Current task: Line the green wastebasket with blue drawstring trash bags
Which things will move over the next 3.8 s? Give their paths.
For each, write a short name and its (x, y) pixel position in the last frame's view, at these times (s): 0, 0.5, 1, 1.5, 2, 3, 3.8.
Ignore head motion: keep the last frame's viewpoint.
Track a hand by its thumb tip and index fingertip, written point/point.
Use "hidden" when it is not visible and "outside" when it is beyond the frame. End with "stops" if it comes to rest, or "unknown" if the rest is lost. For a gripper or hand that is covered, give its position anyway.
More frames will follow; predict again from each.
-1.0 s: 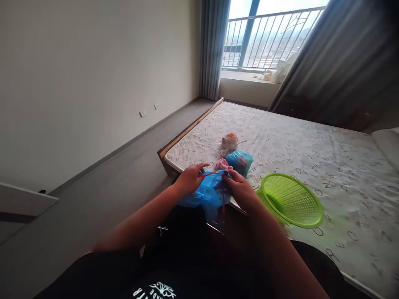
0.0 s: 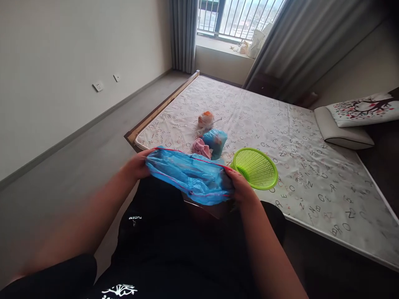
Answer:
blue drawstring trash bag: (189, 175) (197, 183) (201, 178) (220, 155) (218, 160) (208, 169) (212, 178)
left hand: (162, 152)/(166, 152) (164, 159)/(170, 162) (180, 153)/(181, 150) (184, 137)/(185, 135) (186, 139)/(184, 136) (189, 143)/(186, 139) (188, 156)/(185, 151)
right hand: (222, 167)/(220, 168) (232, 177)/(225, 180) (227, 161)/(230, 161) (264, 155)/(269, 152) (256, 160)/(261, 157) (233, 178)/(236, 171) (249, 171)/(247, 174)

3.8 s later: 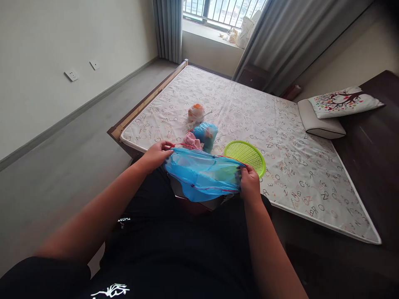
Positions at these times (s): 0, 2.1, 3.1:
blue drawstring trash bag: (203, 174) (205, 178) (242, 163)
left hand: (177, 153)/(175, 148) (175, 151)/(178, 156) (224, 122)/(225, 122)
right hand: (239, 165)/(237, 168) (239, 168)/(236, 170) (313, 147)/(298, 145)

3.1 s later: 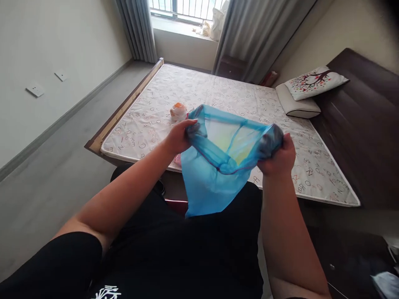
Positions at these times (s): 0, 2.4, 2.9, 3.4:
blue drawstring trash bag: (223, 158) (235, 145) (225, 158) (225, 153)
left hand: (198, 120)/(200, 120) (219, 131)/(218, 131) (210, 148)/(207, 149) unknown
right hand: (285, 132)/(271, 132) (265, 147)/(259, 149) (250, 154)/(248, 156) (245, 151)/(246, 148)

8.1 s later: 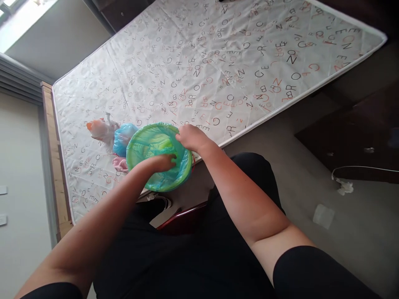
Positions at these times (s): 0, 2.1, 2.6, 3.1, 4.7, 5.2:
blue drawstring trash bag: (160, 154) (165, 136) (164, 137) (162, 138) (153, 148) (153, 148)
green plastic wastebasket: (159, 157) (163, 135) (162, 136) (161, 136) (150, 151) (150, 151)
pink cloth: (120, 164) (109, 181) stops
clear plastic bag with orange contents: (102, 130) (102, 130) (102, 130) (95, 143) (101, 177) (164, 149)
left hand: (176, 164)/(176, 159) (100, 169)/(91, 166) unknown
right hand: (179, 136)/(180, 139) (180, 126)/(182, 130) (181, 125)/(182, 129) (179, 129)/(180, 132) (64, 191)/(70, 172) (167, 133)/(160, 130)

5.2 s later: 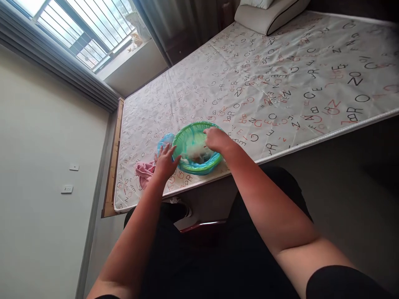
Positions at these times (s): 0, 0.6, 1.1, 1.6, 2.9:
blue drawstring trash bag: (198, 150) (198, 150) (198, 150) (175, 159) (169, 154)
left hand: (182, 157)/(178, 147) (160, 173)/(161, 173) (154, 161)/(159, 162) (158, 158)/(162, 162) (151, 158)/(150, 157)
right hand: (209, 139)/(202, 137) (204, 148)/(206, 137) (206, 137)/(208, 141) (199, 157)/(200, 156) (197, 137)/(201, 139)

